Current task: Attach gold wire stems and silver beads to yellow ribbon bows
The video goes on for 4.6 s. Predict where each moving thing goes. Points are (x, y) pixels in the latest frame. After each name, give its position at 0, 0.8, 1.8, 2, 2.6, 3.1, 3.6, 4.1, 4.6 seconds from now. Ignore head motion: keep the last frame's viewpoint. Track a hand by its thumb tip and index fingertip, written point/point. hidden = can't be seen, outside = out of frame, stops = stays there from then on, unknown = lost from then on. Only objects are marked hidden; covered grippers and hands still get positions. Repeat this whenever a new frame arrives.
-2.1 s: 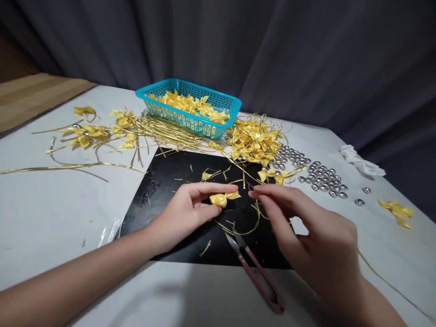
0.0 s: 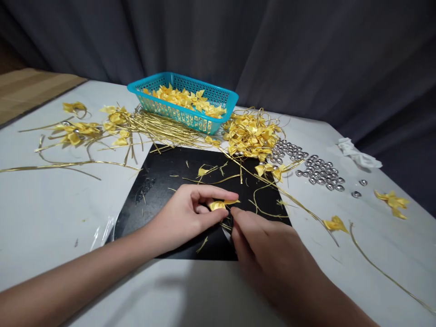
yellow ribbon bow: (222, 204) (220, 200) (215, 208) (218, 200) (216, 208) (245, 223) hidden hidden hidden
left hand: (231, 213)/(240, 201) (226, 207)/(234, 191) (223, 209)/(239, 203) (223, 205)/(233, 193) (224, 208)/(239, 202) (228, 230)/(260, 235) (231, 234)/(256, 247) (234, 230)/(250, 246) (233, 231)/(253, 242)
right hand: (244, 223)/(231, 229) (236, 209)/(231, 211) (230, 216)/(220, 222) (233, 214)/(226, 219) (234, 214)/(227, 225) (234, 204)/(229, 210) (231, 201)/(231, 209) (231, 203)/(230, 215) (239, 197)/(237, 208)

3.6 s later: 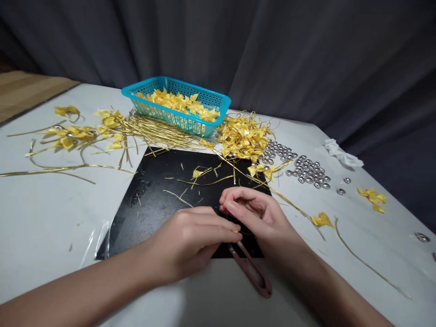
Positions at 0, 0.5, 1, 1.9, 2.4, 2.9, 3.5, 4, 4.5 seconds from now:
yellow ribbon bow: hidden hidden hidden (229, 219) (226, 212) (230, 215) (236, 220) (229, 210) (224, 204)
left hand: (224, 232)/(247, 243) (226, 228)/(241, 242) (225, 228)/(243, 238) (227, 217)/(234, 221) (224, 213)/(231, 210) (222, 217)/(233, 218) (224, 220)/(232, 221) (220, 214)/(227, 212) (220, 202)/(223, 204)
right hand: (223, 200)/(223, 208) (223, 202)/(222, 214) (230, 196)/(228, 206) (232, 195)/(234, 209) (227, 194)/(226, 202) (225, 198)/(226, 208) (230, 196)/(234, 204) (228, 194)/(224, 203) (229, 212)/(222, 208)

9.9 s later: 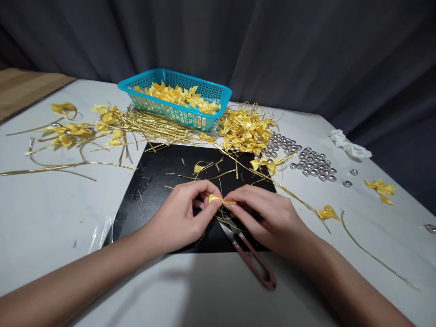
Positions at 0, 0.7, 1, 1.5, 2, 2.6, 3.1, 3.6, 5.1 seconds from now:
yellow ribbon bow: (222, 201) (222, 201) (222, 202) (222, 204) (224, 211) (229, 217) (231, 216) stops
needle with gold thread: (221, 188) (221, 188) (221, 189) (224, 190) (229, 196) (231, 201) stops
left hand: (222, 200)/(222, 205) (223, 200)/(222, 207) (224, 201)/(222, 208) (226, 203)/(226, 210) (229, 213)/(231, 212) (227, 221)/(234, 221) stops
right hand: (231, 204)/(223, 206) (231, 206)/(223, 208) (231, 205)/(223, 208) (224, 198)/(225, 205) (226, 195)/(230, 204) (228, 193)/(231, 204) stops

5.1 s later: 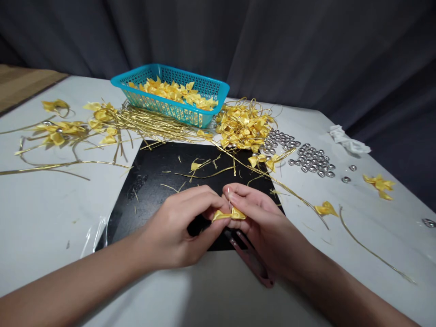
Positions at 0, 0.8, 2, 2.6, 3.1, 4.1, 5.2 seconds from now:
yellow ribbon bow: (230, 214) (221, 195) (223, 195) (223, 196) (224, 198) (224, 200) (225, 204)
needle with gold thread: (229, 195) (221, 211) (223, 185) (222, 184) (223, 186) stops
left hand: (224, 218)/(229, 220) (220, 197)/(220, 200) (221, 196)/(223, 199) (223, 198)/(223, 202) (226, 199)/(225, 204) (220, 200)/(222, 206) (216, 207)/(225, 210)
right hand: (224, 190)/(227, 198) (220, 200)/(222, 199) (227, 198)/(225, 199) (229, 198)/(225, 202) (229, 200)/(226, 204) (230, 204)/(225, 207) (230, 205)/(225, 206)

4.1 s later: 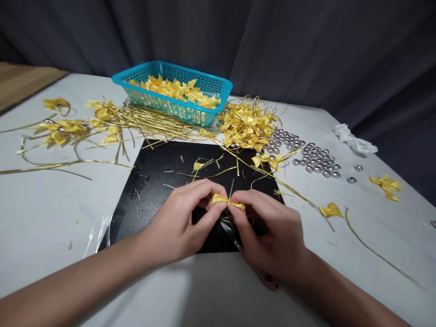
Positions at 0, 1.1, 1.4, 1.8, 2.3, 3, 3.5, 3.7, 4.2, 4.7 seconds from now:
yellow ribbon bow: (228, 202) (230, 206) (229, 212) (229, 213) (227, 216) (224, 206) (229, 199) (229, 200) (234, 208) (232, 210)
needle with gold thread: (231, 189) (229, 188) (236, 196) (234, 195) (233, 192) (228, 186) (227, 183) (227, 184) (237, 224) hidden
left hand: (224, 201)/(226, 208) (220, 209)/(230, 212) (221, 217)/(234, 216) (222, 216)/(232, 215) (224, 218)/(232, 215) (217, 204)/(224, 207) (224, 201)/(227, 205) (222, 201)/(226, 206) (223, 212)/(232, 211) (224, 216)/(231, 215)
right hand: (235, 206)/(229, 209) (235, 207)/(230, 208) (234, 197)/(230, 204) (232, 194)/(230, 204) (229, 195)/(229, 206) (234, 201)/(229, 206) (233, 201)/(230, 202) (235, 201)/(231, 204) (234, 201)/(229, 206) (234, 194)/(229, 202)

